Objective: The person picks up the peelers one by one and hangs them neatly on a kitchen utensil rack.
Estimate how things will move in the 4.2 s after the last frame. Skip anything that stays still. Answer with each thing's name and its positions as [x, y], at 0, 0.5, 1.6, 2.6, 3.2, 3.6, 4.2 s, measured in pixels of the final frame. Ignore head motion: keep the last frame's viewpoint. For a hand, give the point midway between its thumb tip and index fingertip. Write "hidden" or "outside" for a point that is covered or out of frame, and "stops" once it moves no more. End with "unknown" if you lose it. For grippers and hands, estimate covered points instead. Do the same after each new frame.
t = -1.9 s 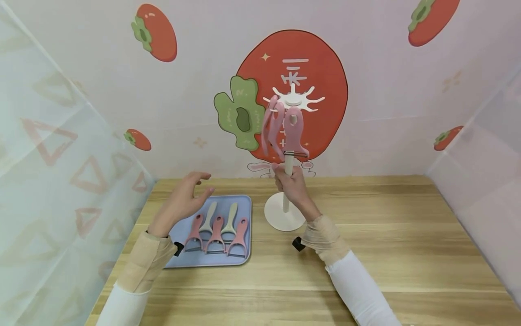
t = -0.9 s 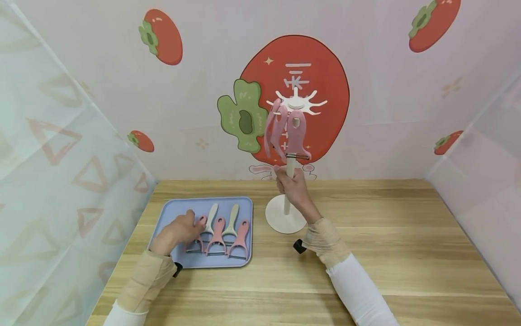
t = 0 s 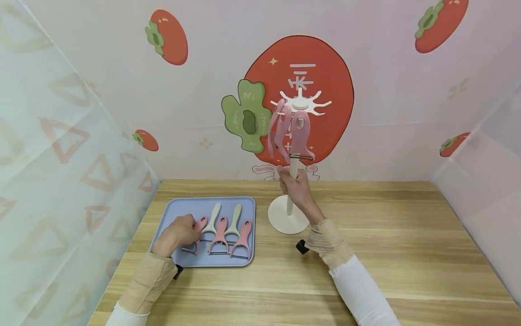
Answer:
pink peeler: [196, 235] [193, 221] [215, 173] [258, 122] [268, 114] [272, 114] [275, 118]
left hand: [192, 231] [186, 224] [213, 174] [253, 121] [263, 113] [267, 112] [271, 115]

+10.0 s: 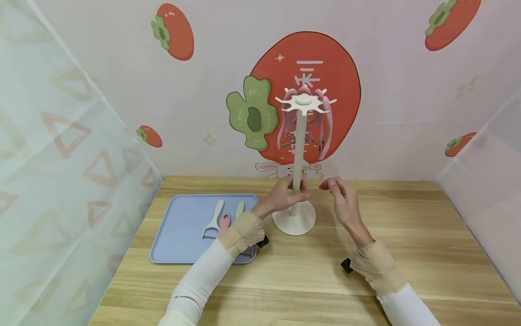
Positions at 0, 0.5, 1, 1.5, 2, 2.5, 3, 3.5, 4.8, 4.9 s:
white peeler: [215, 219] [215, 219] [215, 219] [215, 219] [217, 216] [215, 215] [214, 202] [221, 192] [243, 184] [242, 182]
left hand: [303, 193] [259, 184] [219, 198] [211, 219] [211, 223] [207, 220] [210, 205] [217, 191] [235, 185] [235, 185]
right hand: [323, 183] [313, 182] [302, 181] [292, 178] [282, 175] stops

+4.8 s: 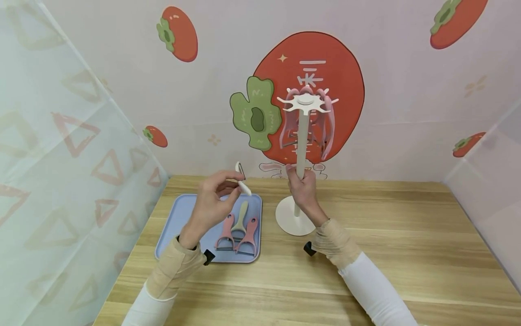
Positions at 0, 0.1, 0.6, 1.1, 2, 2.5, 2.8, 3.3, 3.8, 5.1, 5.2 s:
white peeler: [242, 182] [241, 181] [242, 172] [244, 166] [252, 131] [256, 126] [261, 122] [267, 116] [272, 116] [281, 126] [281, 126]
left hand: [237, 185] [238, 185] [239, 176] [245, 170] [249, 143] [252, 130] [255, 125] [261, 120] [266, 119] [272, 120] [271, 121]

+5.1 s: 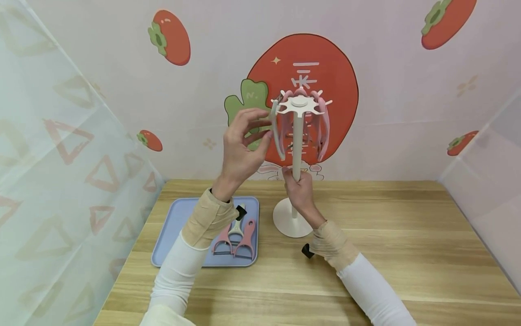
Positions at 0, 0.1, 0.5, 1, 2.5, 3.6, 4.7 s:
pink peeler: [223, 238] [223, 238] [223, 238] [223, 238] [223, 238] [220, 236] [217, 206]
left hand: [267, 123] [266, 123] [255, 127] [244, 151] [222, 220] [215, 235] [213, 209]

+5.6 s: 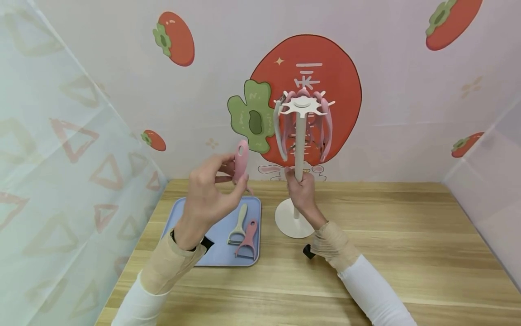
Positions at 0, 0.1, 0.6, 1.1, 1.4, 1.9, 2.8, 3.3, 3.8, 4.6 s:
pink peeler: [241, 167] [244, 161] [261, 145] [265, 132] [266, 131] [268, 129] [281, 130] stops
left hand: [238, 168] [242, 163] [258, 147] [262, 134] [263, 133] [265, 129] [275, 130] [277, 132] [266, 140] [249, 178]

